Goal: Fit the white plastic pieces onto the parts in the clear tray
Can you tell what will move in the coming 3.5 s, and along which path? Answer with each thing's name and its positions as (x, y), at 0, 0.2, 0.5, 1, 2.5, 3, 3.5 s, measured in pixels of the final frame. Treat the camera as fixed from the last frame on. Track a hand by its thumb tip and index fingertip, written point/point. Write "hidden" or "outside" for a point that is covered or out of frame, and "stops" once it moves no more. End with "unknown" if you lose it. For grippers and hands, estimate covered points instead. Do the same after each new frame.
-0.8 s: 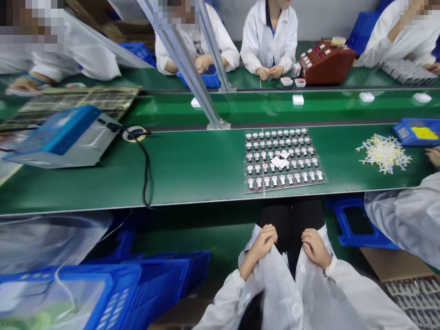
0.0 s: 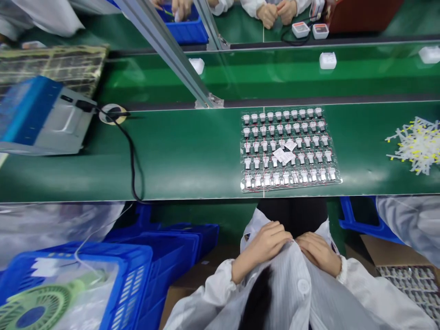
right hand: (300, 250)/(292, 246) (300, 246)/(294, 241) (301, 246)/(296, 244) (299, 249)/(300, 252) unknown

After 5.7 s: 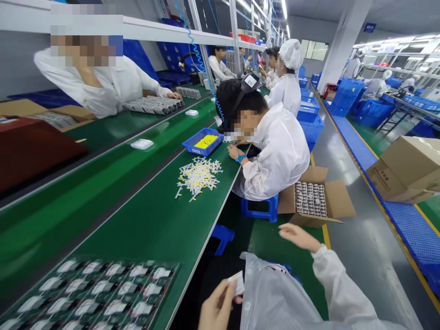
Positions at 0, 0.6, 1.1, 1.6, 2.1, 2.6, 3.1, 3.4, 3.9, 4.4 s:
small white paper slips: (236, 283) (301, 210) hidden hidden hidden hidden hidden hidden hidden hidden
white plastic piece with yellow tab: hidden hidden hidden hidden (159, 192) (67, 237) (72, 228) (76, 231) (79, 232) (75, 237)
left hand: (237, 284)/(239, 288) (247, 278)/(257, 275) (233, 291)/(242, 287) outside outside outside (43, 270)/(46, 266) (69, 262)/(62, 261) (32, 273)/(33, 261) (67, 263)/(65, 258)
right hand: (282, 234)/(281, 229) (297, 216)/(298, 215) (273, 238)/(272, 235) (204, 213)/(203, 218) (162, 189)/(163, 194) (68, 245)/(87, 238) (73, 233)/(82, 227) (72, 233)/(81, 228) (70, 233)/(81, 227) (69, 236)/(78, 233)

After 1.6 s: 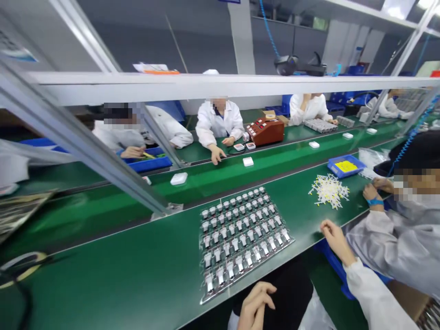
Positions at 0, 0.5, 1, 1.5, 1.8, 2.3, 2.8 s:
white plastic piece with yellow tab: hidden (303, 187) (272, 183) (273, 179) (272, 182) stops
left hand: (265, 297)/(274, 313) (248, 281)/(259, 269) (245, 284)/(254, 278) (262, 190)/(262, 189) (264, 193)/(262, 189) (260, 188)/(261, 184) (264, 192)/(264, 189)
right hand: (325, 228)/(322, 231) (305, 187)/(305, 189) (272, 187)/(273, 187) (273, 182)/(273, 181) stops

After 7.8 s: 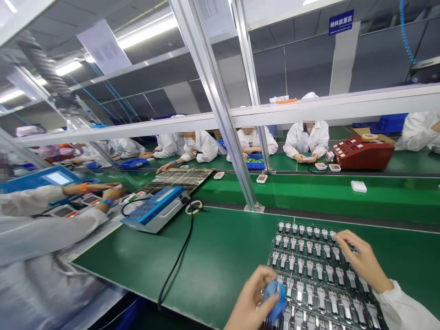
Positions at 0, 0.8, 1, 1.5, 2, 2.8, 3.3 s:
blue anti-static wrist strap: (275, 299) (292, 221) (292, 221) (295, 218) (298, 216) (306, 218) (293, 218)
left hand: (286, 278)/(282, 267) (295, 208)/(298, 206) (294, 209)/(298, 205) (296, 211)/(302, 208) (296, 211)/(295, 204) (307, 219)/(314, 209) (303, 207)/(307, 210)
right hand: (338, 243)/(333, 242) (297, 225)/(297, 221) (292, 228)/(295, 222) (297, 224)/(299, 213) (300, 223)/(300, 211) (302, 224)/(303, 217) (292, 225)/(292, 225)

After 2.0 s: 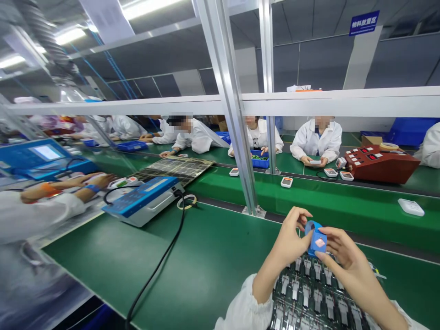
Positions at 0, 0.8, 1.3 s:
blue anti-static wrist strap: (316, 239) (328, 244) (310, 241)
left hand: (313, 231)/(312, 221) (328, 244)/(337, 232) (326, 229)/(327, 231)
right hand: (320, 250)/(319, 232) (325, 256)/(323, 243) (308, 252)/(306, 249)

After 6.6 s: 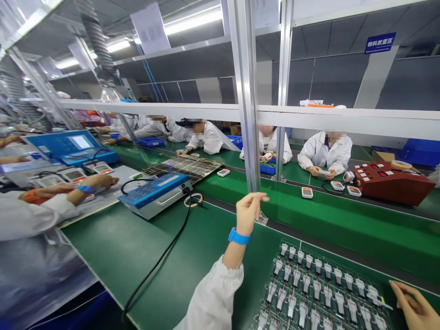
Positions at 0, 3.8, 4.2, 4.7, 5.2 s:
white plastic piece with yellow tab: hidden hidden outside (420, 311) (400, 305)
left hand: (259, 195)/(263, 198) (271, 241)/(270, 249) (268, 240)/(267, 244) (251, 200)/(251, 196) (263, 189)/(274, 198)

